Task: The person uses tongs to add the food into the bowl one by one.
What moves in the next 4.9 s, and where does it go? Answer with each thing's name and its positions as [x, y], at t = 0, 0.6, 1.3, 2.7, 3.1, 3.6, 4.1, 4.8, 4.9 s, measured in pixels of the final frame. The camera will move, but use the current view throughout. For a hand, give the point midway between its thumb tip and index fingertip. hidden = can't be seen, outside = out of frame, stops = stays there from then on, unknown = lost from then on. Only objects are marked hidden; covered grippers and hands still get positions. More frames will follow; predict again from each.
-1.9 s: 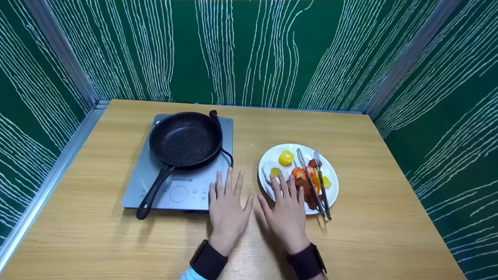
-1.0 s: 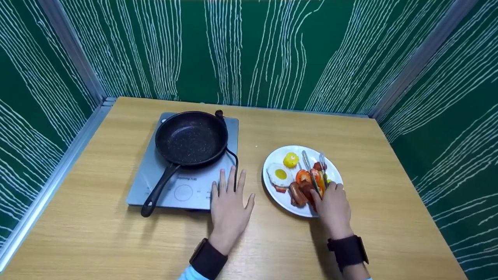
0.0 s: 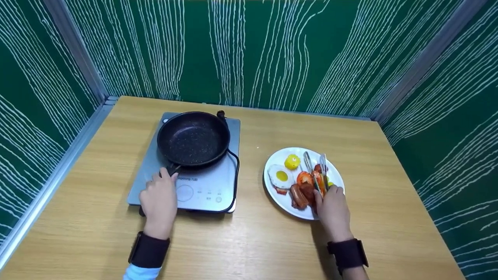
metal tongs: [321, 184] [320, 173] [308, 173] [284, 149] [253, 132] [225, 128] [217, 134] stops
yellow corn piece: [293, 162] [293, 162] [293, 162] [268, 134] [235, 118] [204, 116] [196, 124] [196, 129] [196, 128]
right hand: [334, 190] [337, 178] [324, 179] [300, 155] [270, 137] [239, 132] [229, 135] [230, 140] [230, 140]

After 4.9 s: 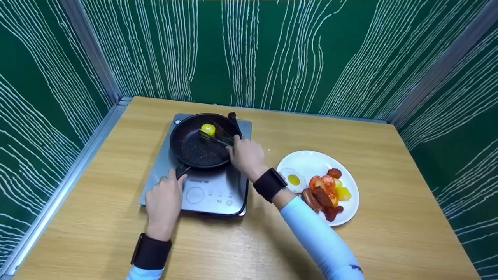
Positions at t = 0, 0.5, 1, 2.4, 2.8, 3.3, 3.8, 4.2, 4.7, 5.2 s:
metal tongs: [226, 139] [227, 139] [229, 141] [273, 168] [298, 182] [309, 189] stops
right hand: [242, 143] [242, 142] [245, 144] [292, 175] [316, 189] [327, 198] stops

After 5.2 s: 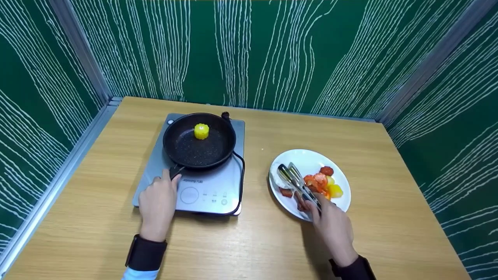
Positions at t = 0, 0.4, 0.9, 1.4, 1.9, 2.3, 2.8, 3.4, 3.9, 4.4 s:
metal tongs: [302, 187] [297, 180] [280, 164] [249, 150] [226, 151] [219, 153] stops
fried egg: [283, 176] [278, 168] [259, 151] [226, 140] [205, 145] [201, 149] stops
right hand: [321, 197] [316, 191] [299, 173] [267, 157] [246, 158] [240, 159] stops

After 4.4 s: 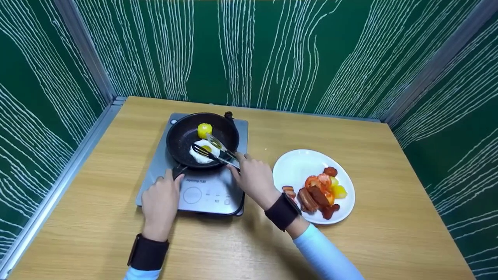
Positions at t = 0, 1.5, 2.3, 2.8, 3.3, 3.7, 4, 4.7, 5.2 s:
metal tongs: [222, 156] [291, 186] [326, 203] [336, 214] [335, 213] [335, 212] [334, 210] [334, 208] [326, 200]
reddish-brown meat slab: [317, 196] [317, 196] [317, 196] [317, 196] [317, 196] [322, 198] [322, 195] [321, 193] [312, 184]
right hand: [242, 159] [310, 194] [348, 213] [359, 226] [356, 227] [356, 226] [355, 225] [356, 221] [349, 212]

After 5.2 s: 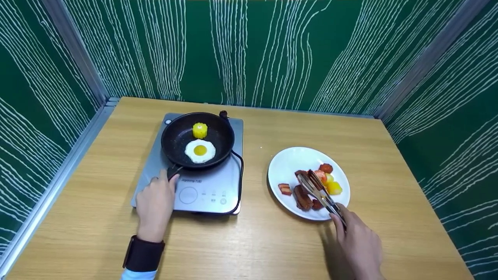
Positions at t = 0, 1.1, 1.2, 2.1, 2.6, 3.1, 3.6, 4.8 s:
metal tongs: [321, 196] [257, 154] [251, 149] [229, 145] [227, 145] [226, 145] [228, 147] [263, 170]
reddish-brown meat slab: [307, 180] [236, 142] [230, 139] [215, 138] stops
right hand: [344, 207] [278, 161] [271, 156] [249, 151] [248, 151] [247, 152] [249, 154] [283, 180]

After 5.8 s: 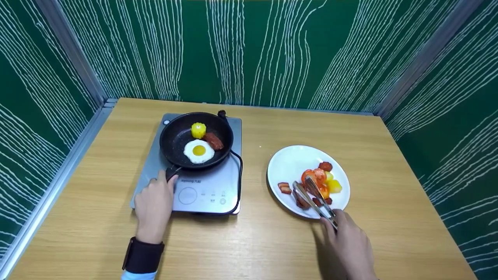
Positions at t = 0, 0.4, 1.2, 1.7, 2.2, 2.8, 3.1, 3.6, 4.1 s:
metal tongs: [317, 202] [319, 206] [320, 207] [320, 207] [317, 203] [300, 186] [284, 173] [247, 158] [213, 154]
brown sausage: [303, 194] [303, 194] [303, 194] [303, 194] [301, 190] [281, 174] [265, 162] [227, 146] [196, 148]
right hand: [338, 214] [340, 221] [338, 221] [339, 222] [336, 218] [319, 200] [305, 186] [268, 167] [233, 161]

